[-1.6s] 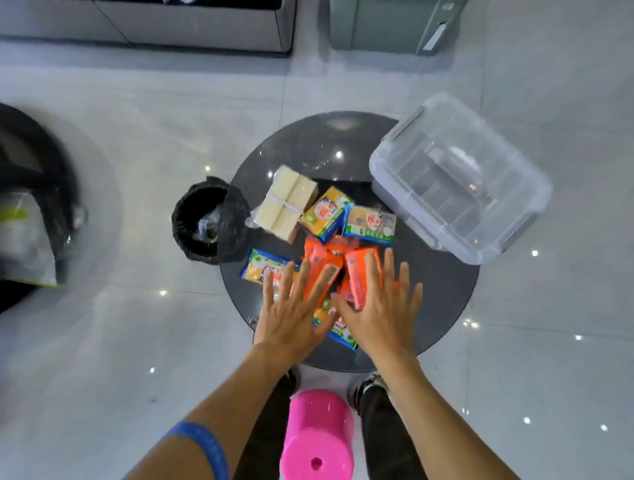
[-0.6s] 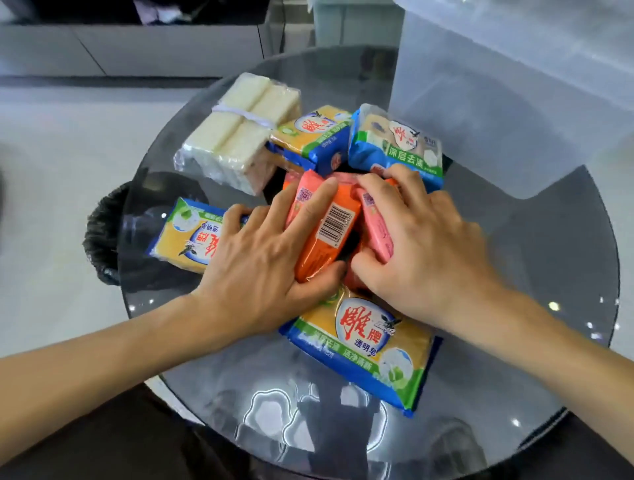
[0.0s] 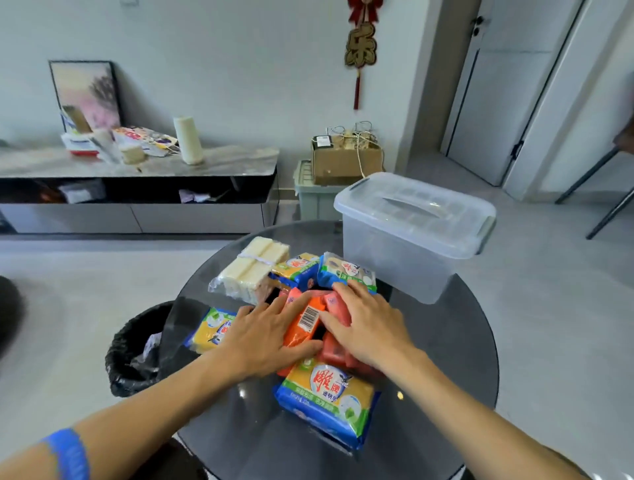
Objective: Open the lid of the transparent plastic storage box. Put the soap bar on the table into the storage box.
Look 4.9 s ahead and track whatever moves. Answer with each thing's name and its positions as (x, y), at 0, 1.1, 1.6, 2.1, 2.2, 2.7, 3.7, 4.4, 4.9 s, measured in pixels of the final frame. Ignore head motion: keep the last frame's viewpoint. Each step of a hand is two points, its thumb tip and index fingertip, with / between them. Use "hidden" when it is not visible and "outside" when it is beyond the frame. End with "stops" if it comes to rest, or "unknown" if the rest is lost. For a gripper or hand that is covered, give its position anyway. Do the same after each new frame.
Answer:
clear plastic lid with handle: (416, 210) (419, 209) (414, 205) (415, 204) (415, 203) (420, 176) (408, 258) (416, 274) (413, 277)
transparent plastic storage box: (408, 247) (408, 247) (408, 247) (408, 247) (408, 247) (402, 246) (335, 141) (420, 232) (424, 233)
orange wrapped soap bar: (339, 312) (354, 327) stops
left hand: (321, 339)/(313, 289) (379, 202)/(371, 192) (381, 245)/(380, 208) (372, 251)/(382, 206) (371, 251)/(386, 212) (395, 248)/(410, 217) (367, 173)/(363, 169) (438, 242)/(441, 235) (409, 231)/(405, 197)
right hand: (324, 312)/(335, 284) (464, 227)/(461, 226) (417, 239)/(427, 237) (415, 246)/(433, 232) (414, 247)/(433, 232) (427, 206)/(453, 199) (410, 293)/(417, 282) (436, 320)/(431, 314) (433, 311)/(429, 309)

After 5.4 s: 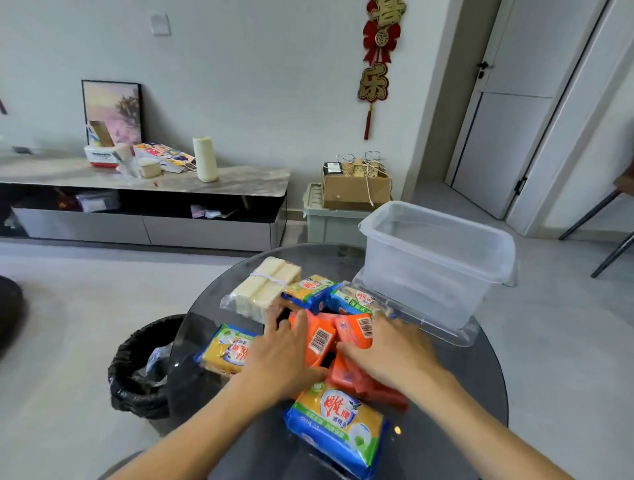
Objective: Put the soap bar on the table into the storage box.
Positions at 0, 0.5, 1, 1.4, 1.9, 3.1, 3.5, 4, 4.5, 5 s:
orange wrapped soap bar: (313, 342) (305, 340) (381, 197) (410, 227) (390, 275) (389, 280) stops
orange wrapped soap bar: (357, 335) (362, 340) (478, 197) (453, 260) (455, 301) hidden (455, 309) stops
orange wrapped soap bar: (365, 382) (365, 382) (365, 382) (365, 382) (365, 382) (429, 301) (449, 239) (467, 284) (462, 294) (462, 294)
orange wrapped soap bar: (330, 321) (330, 321) (330, 321) (330, 321) (330, 321) (330, 321) (330, 321) (330, 321) (330, 321) (314, 334)
yellow and blue wrapped soap bar: (309, 292) (309, 292) (309, 292) (309, 292) hidden (315, 246) (420, 200) (395, 262) (390, 264) (390, 264)
yellow and blue wrapped soap bar: (230, 350) (230, 350) (230, 350) (230, 350) (230, 350) (230, 350) (230, 350) (230, 350) (230, 350) (249, 361)
left hand: (330, 367)/(303, 312) (324, 328)/(301, 311) (392, 185)/(374, 190) (421, 235)/(419, 211) (397, 250)/(392, 250) (320, 242)/(300, 235) (416, 205)/(409, 193) (402, 252)/(398, 247) (303, 274)/(300, 268) (250, 380)/(262, 337)
right hand: (337, 340)/(369, 320) (356, 332)/(369, 328) (471, 200)/(463, 192) (460, 269)/(441, 255) (451, 299)/(450, 294) (440, 324)/(417, 265) (470, 248)/(439, 230) (463, 279)/(449, 284) (406, 263)/(393, 262) (315, 352)/(322, 320)

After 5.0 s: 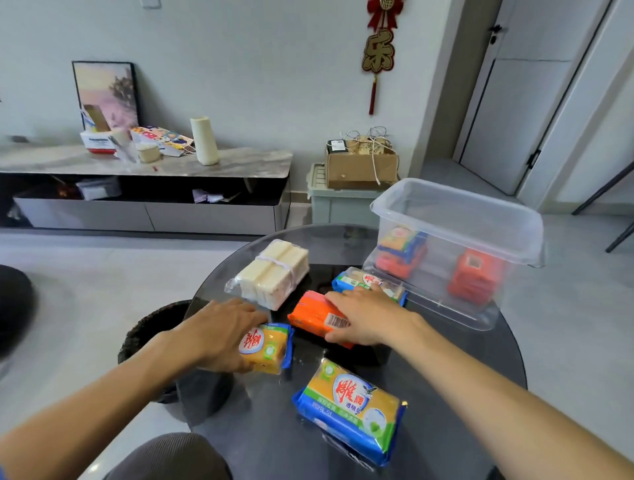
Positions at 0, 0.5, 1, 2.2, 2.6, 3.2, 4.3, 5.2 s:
orange wrapped soap bar: (323, 318) (435, 251) (486, 229) (492, 247) stops
yellow and blue wrapped soap bar: (258, 346) (292, 264) (430, 198) (414, 217) stops
yellow and blue wrapped soap bar: (351, 406) (351, 406) (351, 406) (351, 406) (351, 406) (351, 406) (452, 232) (442, 247)
light blue and beige wrapped soap bar: (369, 287) (369, 287) (369, 287) (361, 287) (379, 316) (447, 223) hidden (438, 273)
bundle of cream soap bars: (270, 273) hidden hidden (283, 267) (281, 272) (293, 272) (341, 194) (451, 165)
left hand: (260, 366)/(269, 322) (326, 260)/(294, 255) (451, 197)/(427, 170) (294, 287)/(292, 257) (296, 283)/(284, 251) (307, 278)/(295, 244) (354, 199)/(339, 160) (458, 172)/(436, 134)
right hand: (325, 335)/(331, 302) (462, 272)/(449, 229) (509, 221)/(475, 210) (367, 305)/(373, 279) (385, 342)/(390, 307) (468, 227)/(432, 211) (449, 250)/(427, 190) (462, 247)/(457, 240)

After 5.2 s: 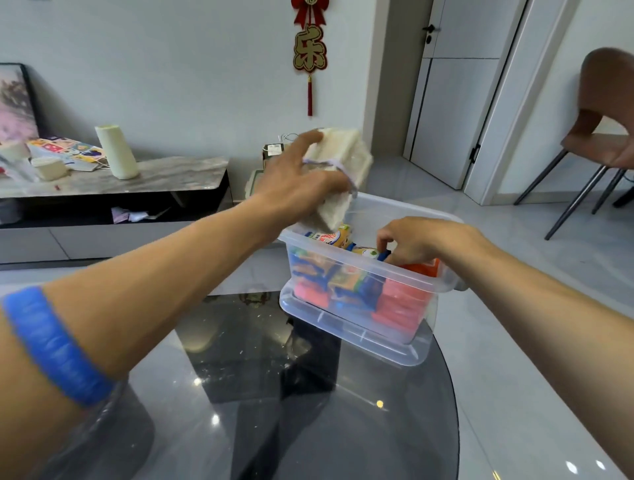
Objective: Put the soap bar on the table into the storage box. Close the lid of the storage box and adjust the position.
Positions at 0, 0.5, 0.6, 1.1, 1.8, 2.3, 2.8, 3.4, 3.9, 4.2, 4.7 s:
clear plastic lid with handle: (356, 325) (356, 325) (356, 325) (356, 325) (356, 325) (356, 325) (356, 325) (356, 325) (350, 307) (379, 313) (303, 227)
transparent plastic storage box: (366, 270) (366, 270) (366, 270) (366, 270) (365, 265) (341, 264) (131, 338) (126, 348) (164, 306) (166, 295) (222, 318)
orange wrapped soap bar: (416, 269) (416, 269) (416, 269) (417, 268) (219, 298) stops
bundle of cream soap bars: (332, 176) (364, 260) (362, 256) (363, 257) (161, 287) stops
left hand: (353, 182)/(329, 135) (407, 257)/(371, 227) (400, 249)/(368, 226) (394, 252)/(367, 221) (303, 235)/(297, 228) (260, 270)/(252, 243) (18, 350)/outside (165, 380)/(158, 323) (210, 326)/(178, 312) (215, 314)/(176, 310) (258, 340)/(245, 331)
right hand: (383, 266)/(379, 257) (416, 252)/(410, 259) (418, 249)/(407, 256) (394, 276)/(399, 267) (372, 269)/(385, 274) (385, 317)/(377, 304) (213, 365)/(217, 356) (268, 328)/(263, 300) (342, 349)/(354, 327) (370, 334)/(373, 324) (313, 283)/(327, 277)

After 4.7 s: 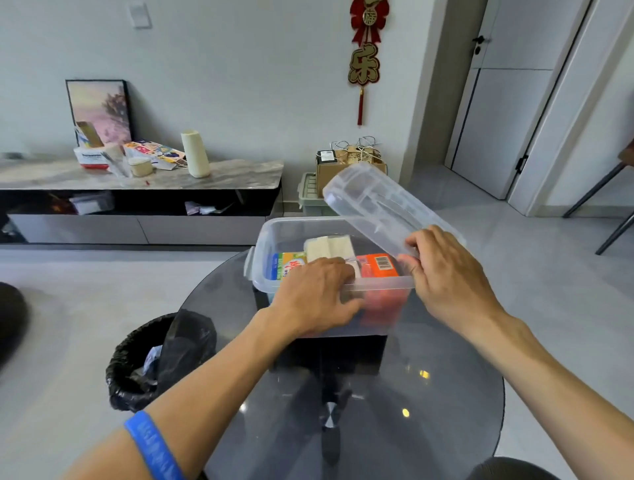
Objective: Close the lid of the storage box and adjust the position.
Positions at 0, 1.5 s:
clear plastic lid with handle: (391, 214) (334, 249)
transparent plastic storage box: (332, 274) (335, 287)
left hand: (358, 291)/(346, 286) (270, 256)/(267, 257)

